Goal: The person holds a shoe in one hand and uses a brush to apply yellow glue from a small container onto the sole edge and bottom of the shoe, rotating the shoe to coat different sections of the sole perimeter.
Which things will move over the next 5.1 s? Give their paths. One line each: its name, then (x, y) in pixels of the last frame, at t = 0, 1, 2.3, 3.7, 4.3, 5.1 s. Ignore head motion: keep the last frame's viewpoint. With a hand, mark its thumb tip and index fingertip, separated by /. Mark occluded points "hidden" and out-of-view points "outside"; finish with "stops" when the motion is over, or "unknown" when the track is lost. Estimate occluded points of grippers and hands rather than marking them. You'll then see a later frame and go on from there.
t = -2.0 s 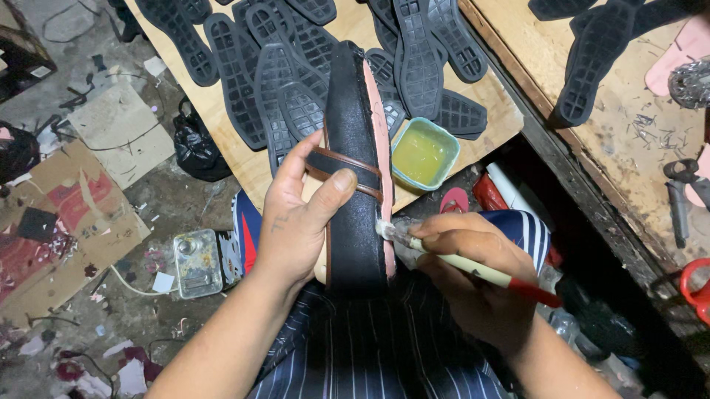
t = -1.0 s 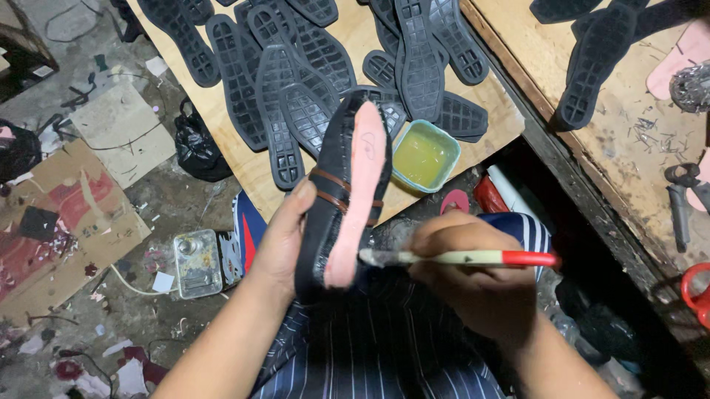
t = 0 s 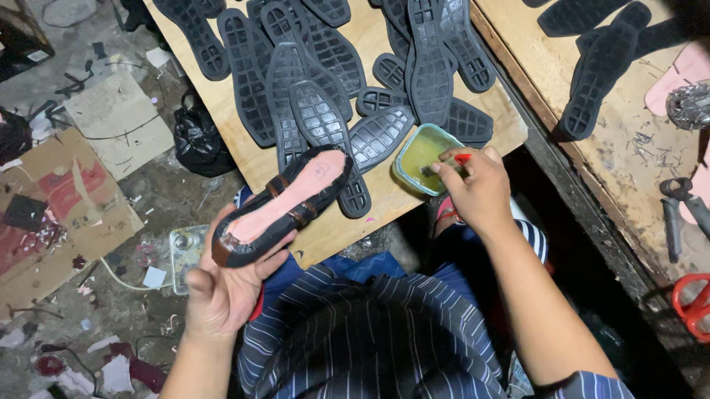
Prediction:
black leather shoe with brown strap on a last: (284, 206) (363, 173) (391, 154) (381, 158) (376, 175) (371, 177)
cream brush with red handle tip: (447, 163) (503, 221) (506, 277) (489, 294) (486, 270) (476, 300)
left hand: (193, 278)/(233, 209) (366, 257)/(328, 193) (392, 251)/(369, 211) (387, 244)/(361, 190) (391, 249)/(358, 189) (382, 247)/(347, 176)
right hand: (438, 166)/(447, 158) (511, 228)/(508, 204) (475, 275)/(496, 255) (457, 289)/(476, 268) (456, 267)/(478, 250) (443, 296)/(465, 278)

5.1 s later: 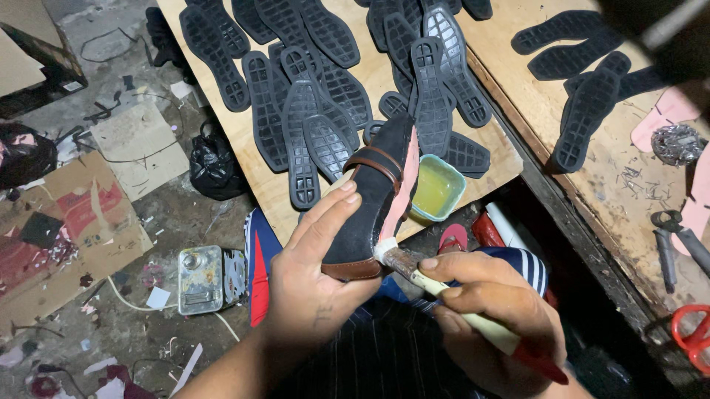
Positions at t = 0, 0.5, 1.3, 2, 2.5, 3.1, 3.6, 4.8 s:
black leather shoe with brown strap on a last: (375, 199) (369, 210) (366, 217) (366, 216) (367, 215) (367, 215) (373, 217) (370, 222)
cream brush with red handle tip: (472, 316) (459, 294) (457, 289) (464, 293) (459, 300) (465, 295) (491, 281) (465, 294)
left hand: (384, 266)/(354, 198) (383, 274)/(348, 199) (380, 278)/(352, 200) (381, 281)/(347, 203) (379, 279)/(349, 205) (379, 279)/(349, 203) (384, 282)/(359, 211) (378, 281)/(356, 205)
right hand: (441, 313)/(461, 294) (434, 293)/(450, 275) (431, 293)/(442, 272) (435, 290)/(455, 274) (429, 297)/(444, 288) (434, 291)/(454, 281) (451, 280)/(471, 263) (433, 293)/(452, 279)

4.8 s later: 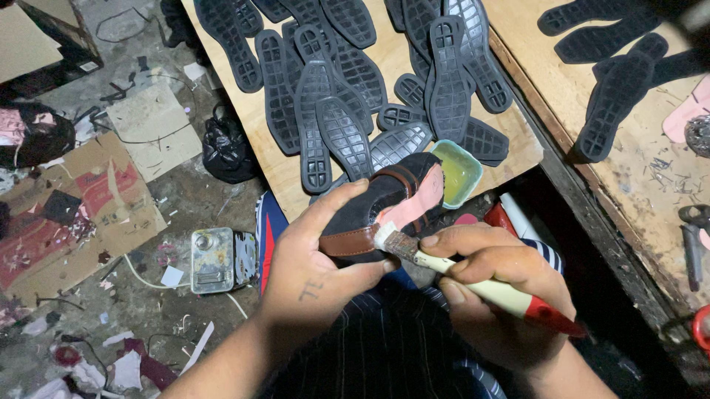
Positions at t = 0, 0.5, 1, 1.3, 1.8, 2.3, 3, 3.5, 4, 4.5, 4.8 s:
black leather shoe with brown strap on a last: (383, 207) (361, 186) (350, 214) (336, 211) (278, 211) (299, 217) (383, 211) stops
cream brush with red handle tip: (479, 283) (607, 193) (505, 158) (510, 165) (473, 174) (490, 183) (536, 226) (523, 236) (525, 247) (520, 251) (510, 251)
left hand: (389, 267)/(369, 189) (297, 218)/(302, 188) (273, 253)/(288, 213) (246, 238)/(278, 193) (292, 184)/(303, 158) (248, 194)/(307, 184) (363, 234)/(370, 155) (367, 246)/(364, 155) (369, 250)/(362, 161) stops
right hand: (446, 281)/(466, 267) (585, 190)/(602, 168) (519, 180)/(506, 147) (546, 208)/(513, 154) (465, 180)/(466, 169) (478, 190)/(482, 181) (532, 230)/(539, 207) (504, 239)/(521, 215) (503, 248)/(520, 224) (501, 250)/(518, 228) (488, 248)/(503, 226)

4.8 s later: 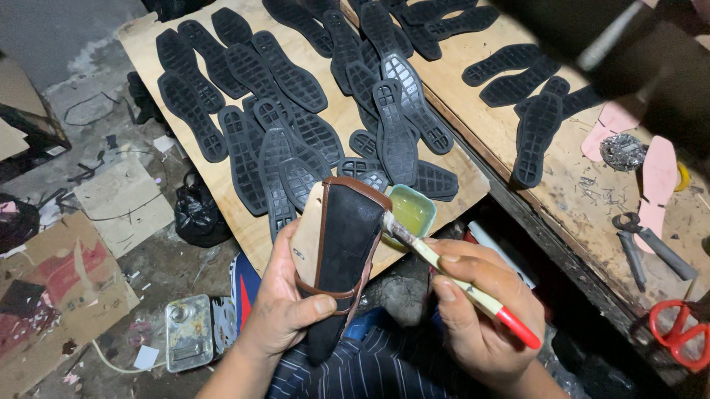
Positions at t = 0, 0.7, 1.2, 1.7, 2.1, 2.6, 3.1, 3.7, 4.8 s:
black leather shoe with brown strap on a last: (343, 260) (336, 264) (334, 264) (332, 266) stops
cream brush with red handle tip: (461, 282) (454, 274) (446, 276) (435, 274) (444, 269) (431, 273) (415, 288) (424, 276) (415, 300)
left hand: (329, 299)/(325, 215) (323, 295)/(320, 219) (322, 292)/(318, 221) (318, 287)/(319, 228) (315, 284)/(316, 228) (321, 286)/(315, 231) (318, 279)/(314, 231) stops
right hand: (443, 281)/(451, 260) (435, 273)/(447, 254) (426, 274)/(437, 257) (415, 275)/(428, 256) (427, 269)/(435, 252) (414, 274)/(424, 255) (400, 293)/(407, 273) (407, 278)/(415, 261) (400, 305)/(404, 288)

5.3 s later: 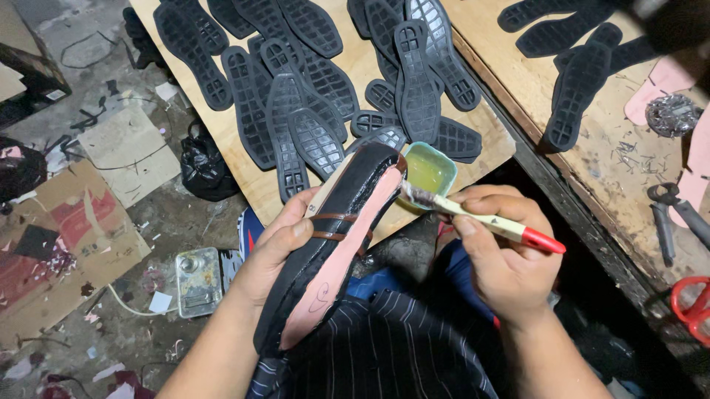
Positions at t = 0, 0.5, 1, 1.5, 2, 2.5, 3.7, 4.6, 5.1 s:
black leather shoe with brown strap on a last: (333, 246) (339, 237) (365, 216) (361, 218) (362, 216) (361, 223) (360, 217) stops
cream brush with red handle tip: (481, 221) (445, 211) (483, 232) (470, 254) (487, 233) (484, 242) (468, 250) (472, 244) (462, 250)
left hand: (307, 223)/(337, 190) (327, 212)/(344, 187) (348, 200)/(352, 158) (352, 210)/(340, 158) (362, 227)/(331, 156) (352, 213)/(340, 163) (355, 210)/(335, 165) (356, 209)/(333, 168) (354, 204)/(331, 167)
right hand: (463, 222)/(472, 208) (433, 217)/(430, 204) (455, 234)/(470, 218) (443, 253)/(451, 238) (458, 236)/(469, 220) (452, 242)/(467, 228) (436, 248)/(451, 234) (440, 244)/(456, 229) (430, 248)/(445, 234)

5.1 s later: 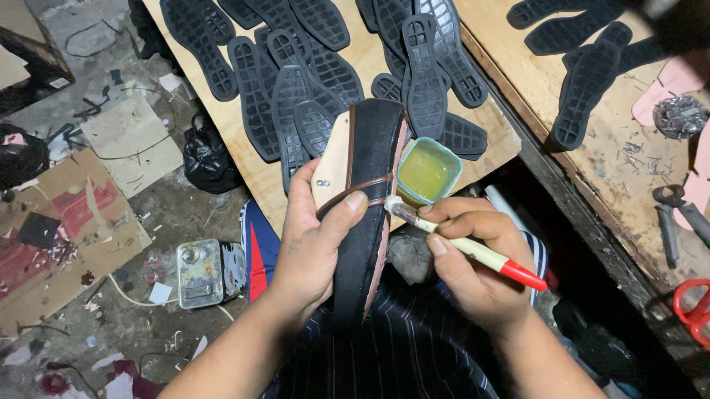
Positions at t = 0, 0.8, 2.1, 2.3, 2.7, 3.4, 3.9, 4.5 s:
cream brush with red handle tip: (466, 245) (466, 255) (445, 289) (487, 229) (469, 247) (453, 285) (465, 290) (468, 301)
left hand: (358, 197)/(336, 160) (355, 195)/(342, 156) (343, 177)/(332, 165) (327, 183)/(364, 160) (347, 204)/(339, 163) (349, 201)/(309, 158) (355, 186)/(317, 155) (355, 177)/(322, 154)
right hand: (433, 243)/(449, 229) (436, 254)/(450, 241) (415, 286)/(426, 273) (454, 236)/(466, 220) (440, 249)/(447, 232) (420, 279)/(431, 264) (433, 285)/(444, 269) (431, 297)/(443, 283)

